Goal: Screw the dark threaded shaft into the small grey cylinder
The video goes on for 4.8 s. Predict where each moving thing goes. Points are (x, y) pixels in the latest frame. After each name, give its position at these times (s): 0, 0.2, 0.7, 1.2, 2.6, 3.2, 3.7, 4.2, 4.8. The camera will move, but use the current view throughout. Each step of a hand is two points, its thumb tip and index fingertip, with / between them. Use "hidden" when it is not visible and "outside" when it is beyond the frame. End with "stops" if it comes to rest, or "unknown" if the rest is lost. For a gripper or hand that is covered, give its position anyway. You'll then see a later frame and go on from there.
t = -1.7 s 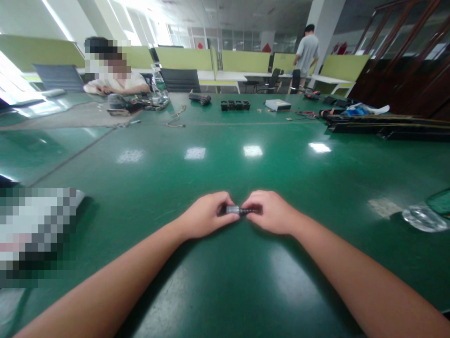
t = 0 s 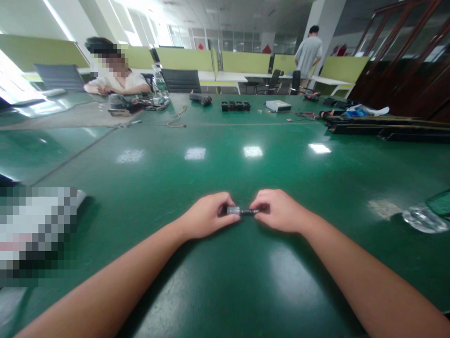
right hand: (258, 215)/(252, 214) (258, 215)/(252, 215) (261, 215)/(254, 214) (264, 214)/(256, 213) (253, 215)/(243, 205) (249, 216)/(242, 212) (249, 216)/(242, 213) stops

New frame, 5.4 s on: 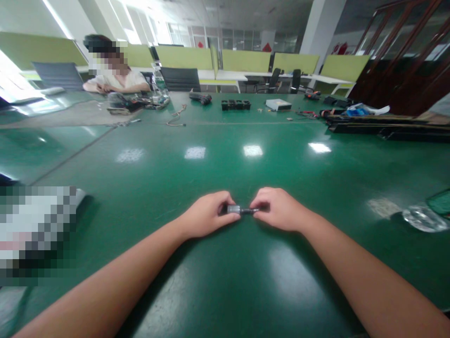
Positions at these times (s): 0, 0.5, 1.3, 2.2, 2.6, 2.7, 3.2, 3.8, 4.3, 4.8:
right hand: (256, 214)/(251, 213) (259, 214)/(255, 212) (266, 212)/(263, 210) (251, 216)/(245, 209) (246, 214)/(242, 212) (246, 214)/(242, 212) (249, 214)/(244, 213) (250, 214)/(246, 214) (251, 214)/(247, 213) (253, 213)/(249, 212)

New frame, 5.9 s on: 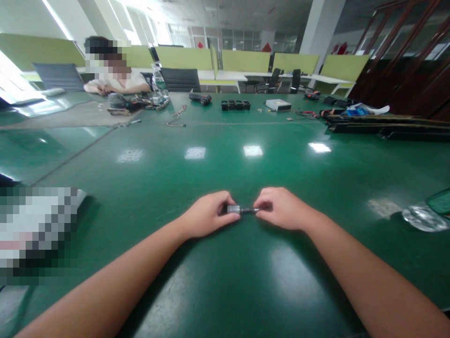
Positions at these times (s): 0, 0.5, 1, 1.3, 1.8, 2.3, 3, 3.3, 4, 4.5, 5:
right hand: (259, 213)/(255, 213) (264, 213)/(259, 212) (263, 212)/(259, 212) (249, 216)/(242, 208) (249, 217)/(244, 210) (248, 214)/(244, 212) (248, 216)/(243, 213) (248, 216)/(244, 213) (251, 217)/(245, 213) (252, 214)/(246, 213) (254, 213)/(248, 213)

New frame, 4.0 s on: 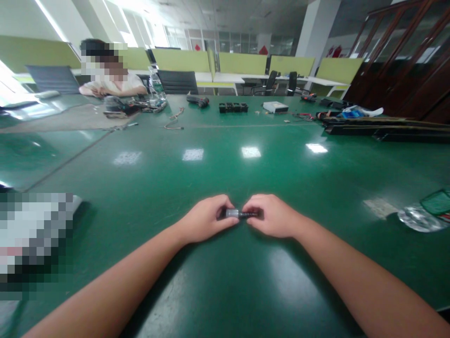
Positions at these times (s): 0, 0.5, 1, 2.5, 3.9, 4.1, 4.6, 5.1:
right hand: (250, 221)/(244, 217) (251, 218)/(245, 217) (253, 217)/(247, 217) (261, 215)/(257, 215) (249, 220)/(243, 212) (248, 221)/(242, 215) stops

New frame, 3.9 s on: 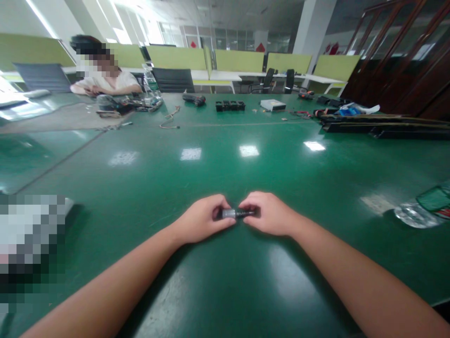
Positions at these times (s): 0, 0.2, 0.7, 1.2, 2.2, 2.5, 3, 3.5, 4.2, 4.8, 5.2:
right hand: (247, 220)/(240, 212) (246, 221)/(240, 215) (243, 220)/(238, 216) (246, 218)/(241, 217) (247, 219)/(243, 217) (248, 219)/(245, 218) (248, 219)/(247, 217) (251, 218)/(249, 216) (256, 217)/(254, 215) (252, 216)/(249, 215) (250, 219)/(236, 203)

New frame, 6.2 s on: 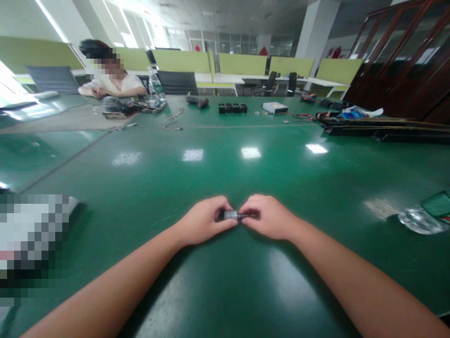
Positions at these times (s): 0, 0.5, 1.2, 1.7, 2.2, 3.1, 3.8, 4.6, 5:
right hand: (245, 220)/(241, 219) (247, 219)/(243, 218) (251, 219)/(246, 218) (250, 220)/(246, 219) (253, 220)/(249, 219) (255, 219)/(251, 218) (257, 219)/(253, 217) (263, 215)/(259, 214) (250, 219)/(246, 217)

